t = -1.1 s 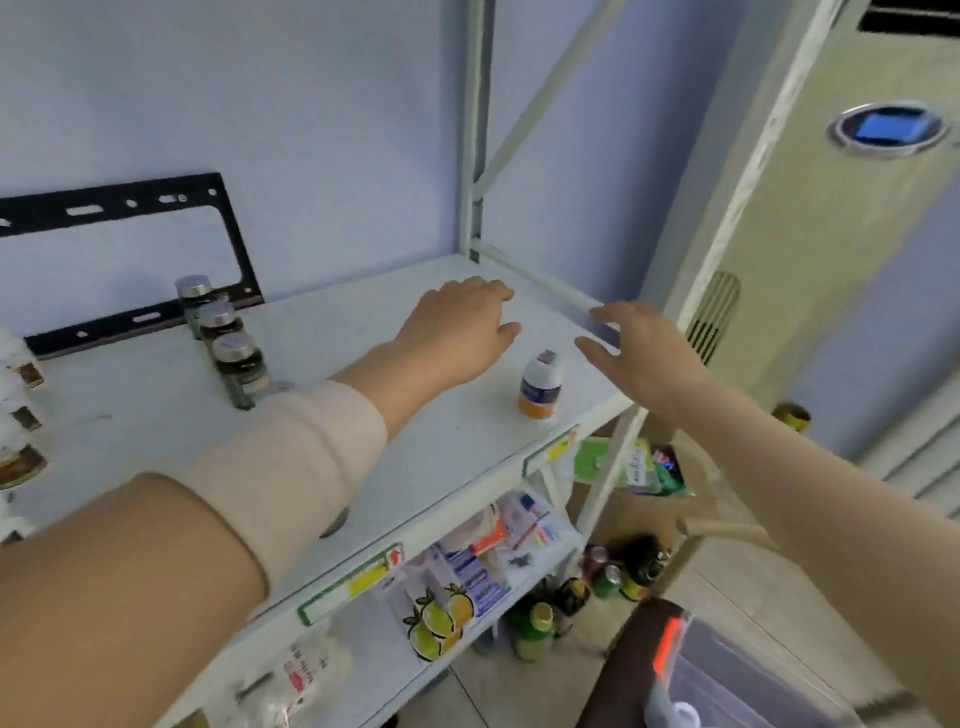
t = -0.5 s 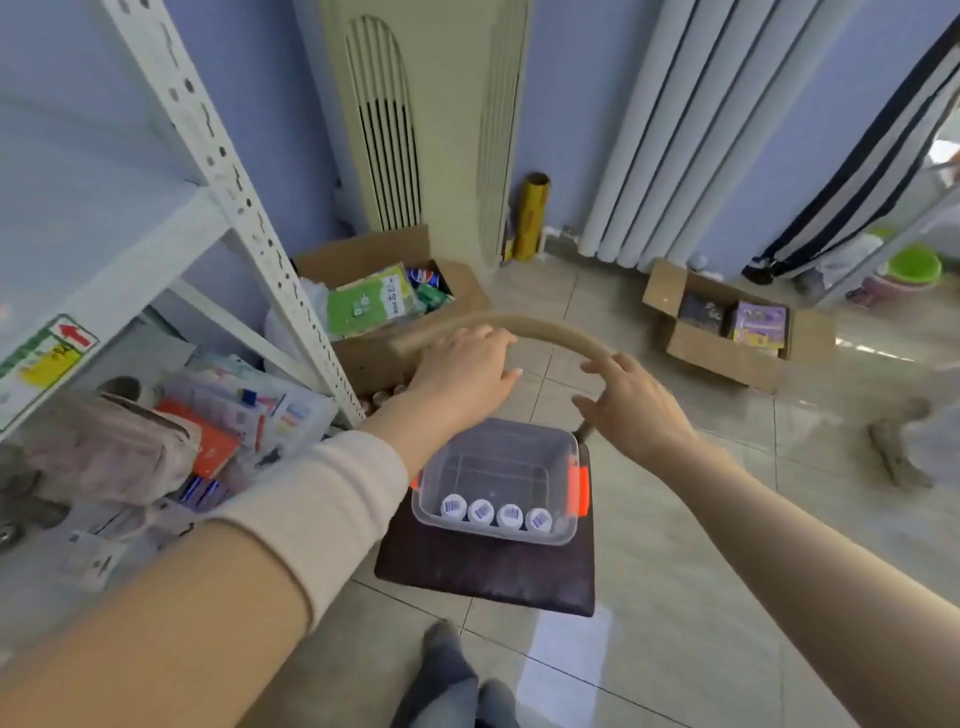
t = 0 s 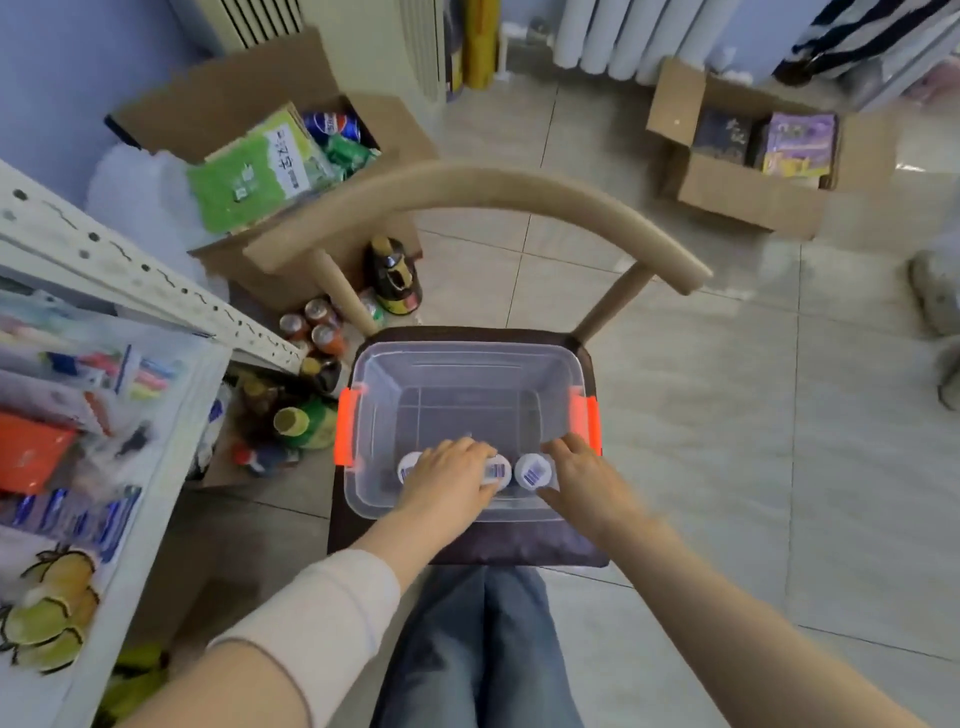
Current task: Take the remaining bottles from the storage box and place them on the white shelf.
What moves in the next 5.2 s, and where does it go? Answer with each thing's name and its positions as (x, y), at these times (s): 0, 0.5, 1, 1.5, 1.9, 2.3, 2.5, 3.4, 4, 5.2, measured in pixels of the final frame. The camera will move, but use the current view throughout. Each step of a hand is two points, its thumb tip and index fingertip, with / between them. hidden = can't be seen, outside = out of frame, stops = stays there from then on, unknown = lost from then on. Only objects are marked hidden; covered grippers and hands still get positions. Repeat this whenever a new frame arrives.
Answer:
white bottle with blue and orange label: (495, 473) (496, 473) (503, 458) outside hidden hidden hidden hidden hidden hidden
white bottle with blue and orange label: (533, 471) (521, 472) (537, 437) (375, 136) hidden hidden hidden hidden hidden hidden
right hand: (539, 485)/(542, 452) (524, 475)/(524, 448) (551, 430)/(538, 407) (334, 87)/outside unknown

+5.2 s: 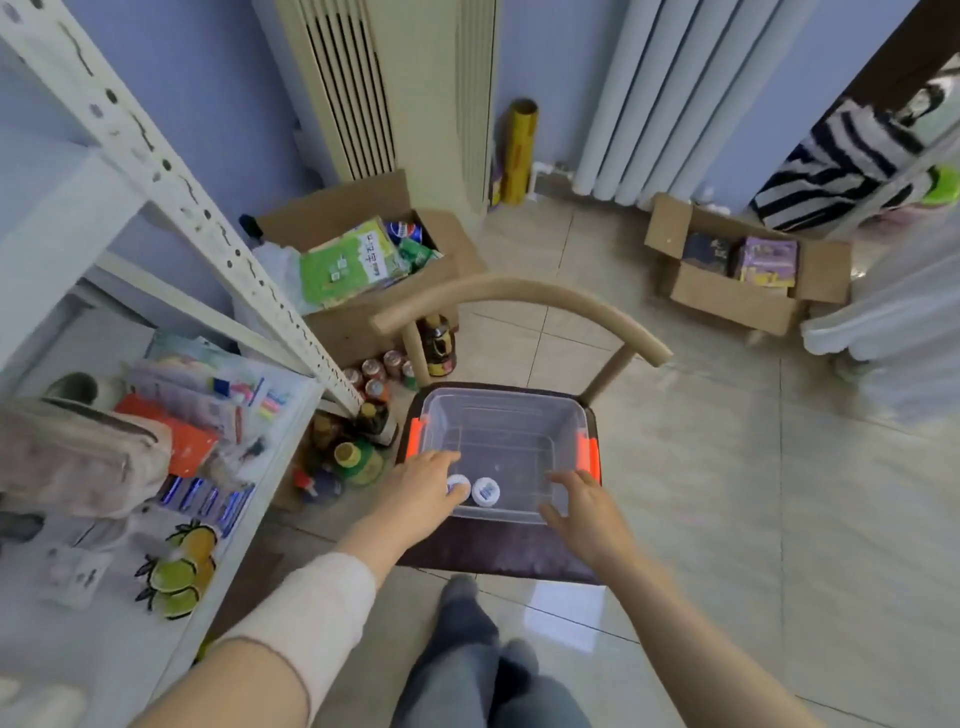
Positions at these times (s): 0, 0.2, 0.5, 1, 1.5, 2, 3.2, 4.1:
white bottle with blue and orange label: (458, 488) (458, 488) (464, 486) (463, 478) (395, 391) hidden outside outside
white bottle with blue and orange label: (486, 491) (486, 491) (485, 488) (491, 485) (514, 389) outside outside outside
left hand: (467, 481)/(460, 447) (471, 485)/(470, 458) (468, 499)/(461, 474) (458, 486)/(451, 464) (403, 405)/(392, 353) unknown
right hand: (538, 499)/(549, 470) (506, 487)/(516, 461) (478, 502)/(485, 477) (490, 494)/(496, 469) (518, 397)/(519, 353) outside outside outside

